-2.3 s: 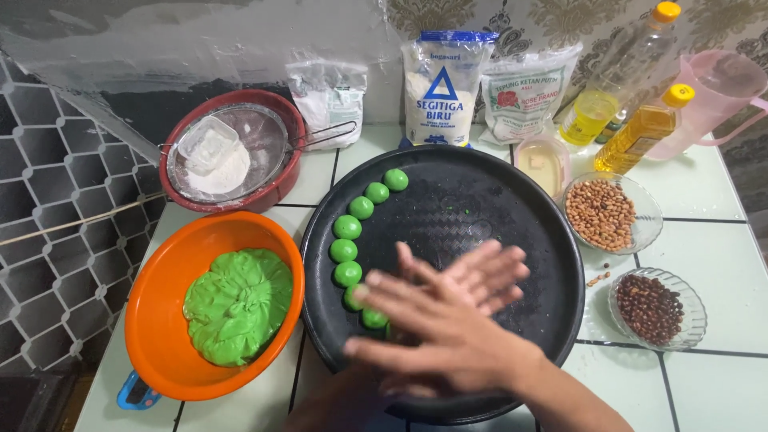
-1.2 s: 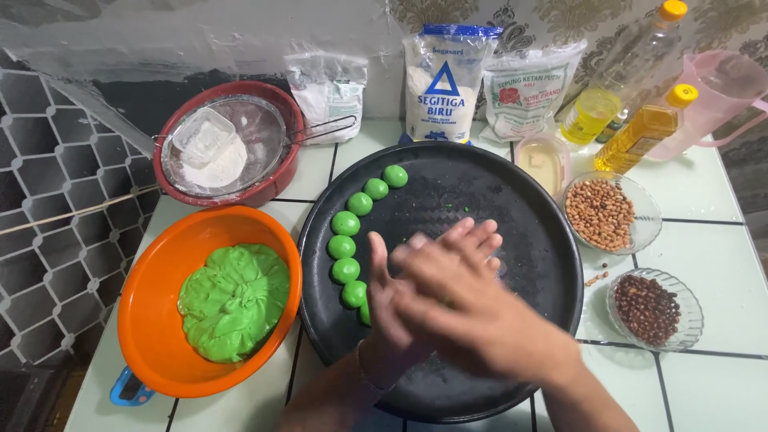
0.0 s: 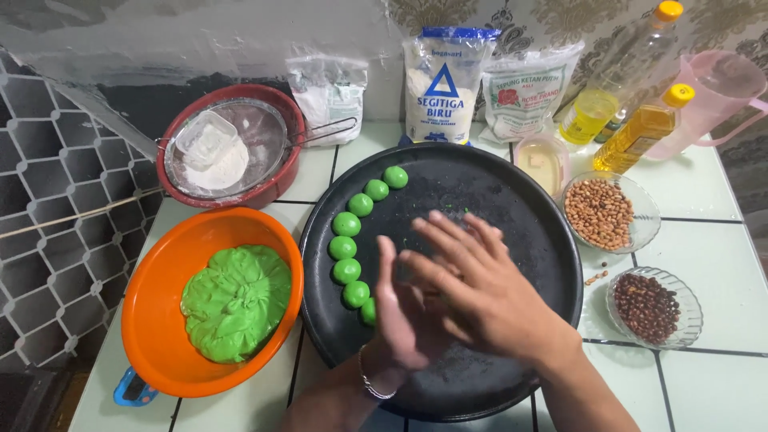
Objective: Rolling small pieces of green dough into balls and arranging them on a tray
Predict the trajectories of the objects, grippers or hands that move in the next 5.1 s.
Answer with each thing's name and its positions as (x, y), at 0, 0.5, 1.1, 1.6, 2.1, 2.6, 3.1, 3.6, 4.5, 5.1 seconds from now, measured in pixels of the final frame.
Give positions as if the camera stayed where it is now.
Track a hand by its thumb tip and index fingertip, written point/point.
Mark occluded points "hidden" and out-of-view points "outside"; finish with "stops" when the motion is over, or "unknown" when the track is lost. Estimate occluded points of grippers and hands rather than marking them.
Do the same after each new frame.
left hand: (387, 233)/(490, 230) (355, 235)/(451, 211) (400, 253)/(495, 243) (408, 271)/(439, 236) (362, 232)/(460, 214) (382, 237)/(485, 225) (398, 251)/(498, 247) (387, 240)/(488, 234) (379, 231)/(478, 223) (405, 248)/(475, 222)
right hand: (420, 309)/(401, 266) (417, 365)/(380, 316) (404, 334)/(374, 310) (430, 307)/(400, 278) (426, 324)/(394, 300) (413, 341)/(375, 334) (399, 345)/(368, 323) (424, 311)/(392, 286) (431, 312)/(407, 262) (400, 341)/(378, 274)

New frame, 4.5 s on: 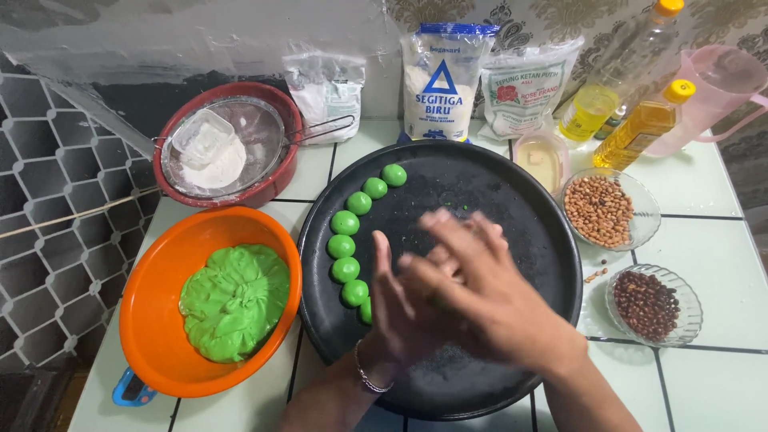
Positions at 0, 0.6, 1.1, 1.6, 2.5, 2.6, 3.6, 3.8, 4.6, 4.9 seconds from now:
green dough ball: hidden hidden (443, 313) (440, 309) (431, 304) (427, 310) (414, 294) (427, 301) (435, 323) (443, 320)
left hand: (378, 234)/(477, 225) (404, 251)/(475, 224) (424, 247)/(487, 233) (382, 228)/(487, 228) (375, 227)/(476, 225) (379, 260)/(443, 239) (357, 231)/(443, 214) (371, 230)/(461, 216) (397, 230)/(489, 230) (397, 228)/(502, 237)
right hand: (431, 316)/(406, 265) (400, 345)/(377, 277) (475, 352)/(406, 273) (534, 343)/(448, 260) (540, 366)/(493, 271) (468, 362)/(435, 282) (429, 399)/(381, 316) (458, 365)/(431, 282) (443, 367)/(402, 282) (517, 357)/(420, 283)

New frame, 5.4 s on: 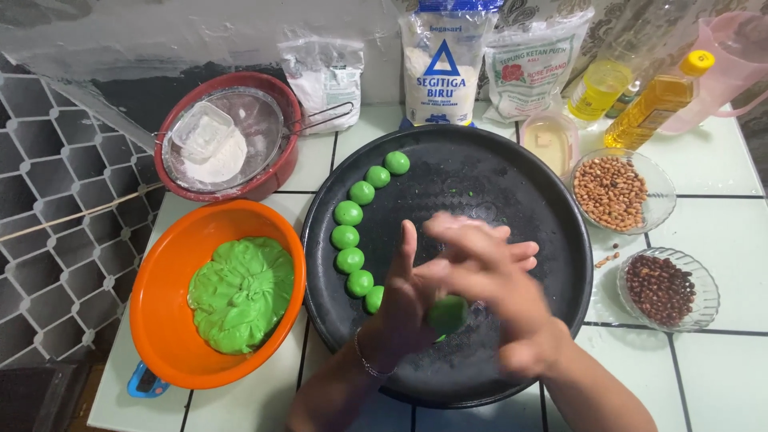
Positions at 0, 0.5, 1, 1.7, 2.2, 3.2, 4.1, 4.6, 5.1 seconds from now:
green dough ball: (446, 314) hidden hidden (432, 297) (433, 297) (435, 298) (375, 285) (387, 291) (374, 283)
left hand: (409, 224)/(511, 230) (490, 234)/(584, 226) (367, 223)/(466, 206) (367, 218)/(467, 201) (369, 226)/(470, 205) (371, 216)/(475, 207) (289, 215)/(396, 173) (311, 212)/(422, 185) (288, 215)/(390, 172)
right hand: (504, 360)/(426, 279) (433, 364)/(391, 272) (399, 345)/(376, 272) (458, 346)/(410, 258) (395, 348)/(374, 274) (515, 312)/(426, 253) (431, 317)/(382, 256) (431, 306)/(377, 263) (424, 301)/(382, 253)

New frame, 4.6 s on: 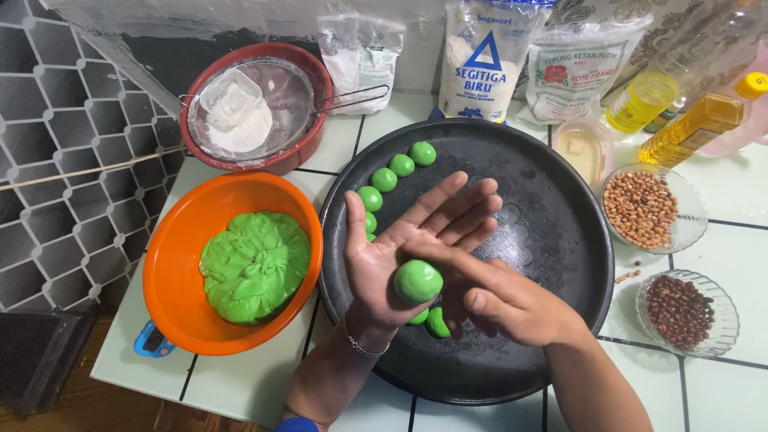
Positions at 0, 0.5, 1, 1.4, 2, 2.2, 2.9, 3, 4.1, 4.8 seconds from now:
green dough ball: (418, 281) (402, 271) (389, 267) (413, 283) (421, 289) (430, 288) (434, 285) (435, 286) (397, 267) (397, 271)
left hand: (346, 192)/(462, 177) (322, 191)/(431, 160) (301, 195)/(400, 151) (348, 189)/(455, 171) (369, 186)/(477, 184) (386, 190)/(482, 192) (390, 198)/(476, 188) (390, 200)/(477, 187) (309, 194)/(403, 153) (305, 201)/(402, 158)
right hand: (471, 301)/(409, 251) (461, 295)/(414, 242) (440, 310)/(413, 235) (457, 305)/(404, 252) (462, 312)/(413, 259) (466, 322)/(426, 268) (460, 320)/(434, 267) (458, 321)/(434, 271) (419, 322)/(415, 225) (414, 335)/(409, 236)

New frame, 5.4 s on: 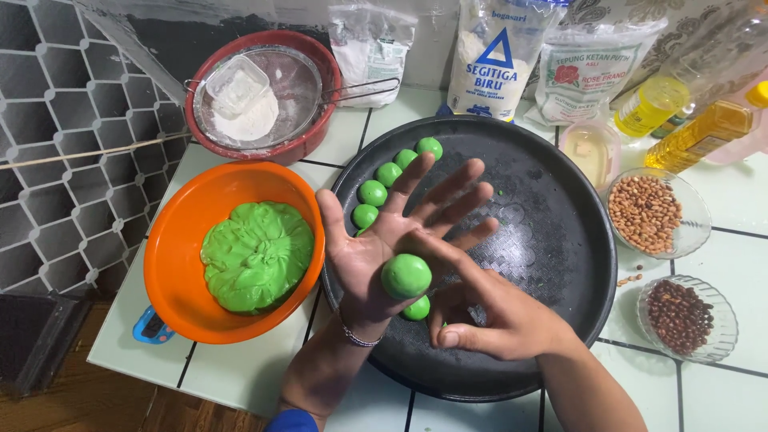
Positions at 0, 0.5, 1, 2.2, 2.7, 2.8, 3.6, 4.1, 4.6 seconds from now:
green dough ball: (407, 276) (386, 263) (397, 265) (386, 251) (383, 261) (385, 262) (406, 274) (422, 278) (423, 275)
left hand: (318, 191)/(426, 153) (274, 205)/(370, 132) (291, 201)/(389, 137) (268, 224)/(351, 140) (266, 285)/(333, 164) (263, 277)/(336, 162) (328, 182)/(434, 152) (368, 176)/(471, 173) (366, 180)/(464, 168)
right hand: (442, 339)/(418, 236) (436, 339)/(408, 246) (436, 334)/(409, 238) (405, 335)/(428, 237) (403, 348)/(407, 244) (409, 345)/(408, 243) (424, 318)/(413, 243) (431, 312)/(429, 246) (432, 317)/(428, 239)

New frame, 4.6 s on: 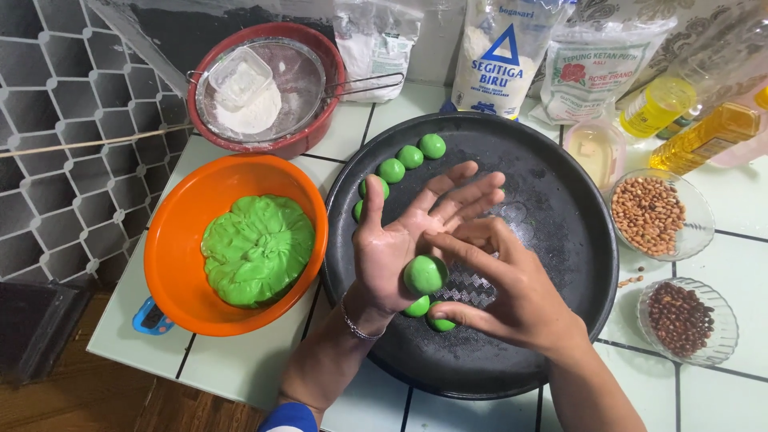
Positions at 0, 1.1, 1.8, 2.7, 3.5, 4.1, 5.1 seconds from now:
green dough ball: (425, 274) (422, 266) (457, 237) (457, 145) stops
left hand: (370, 176)/(469, 166) (351, 175)/(443, 142) (329, 173)/(374, 152) (390, 257)/(377, 220) stops
right hand: (434, 315)/(431, 237) (440, 298)/(430, 245) (457, 251)/(447, 216) (453, 142)/(453, 133) (474, 159)/(460, 132) (480, 155)/(464, 129) (466, 170)/(459, 134)

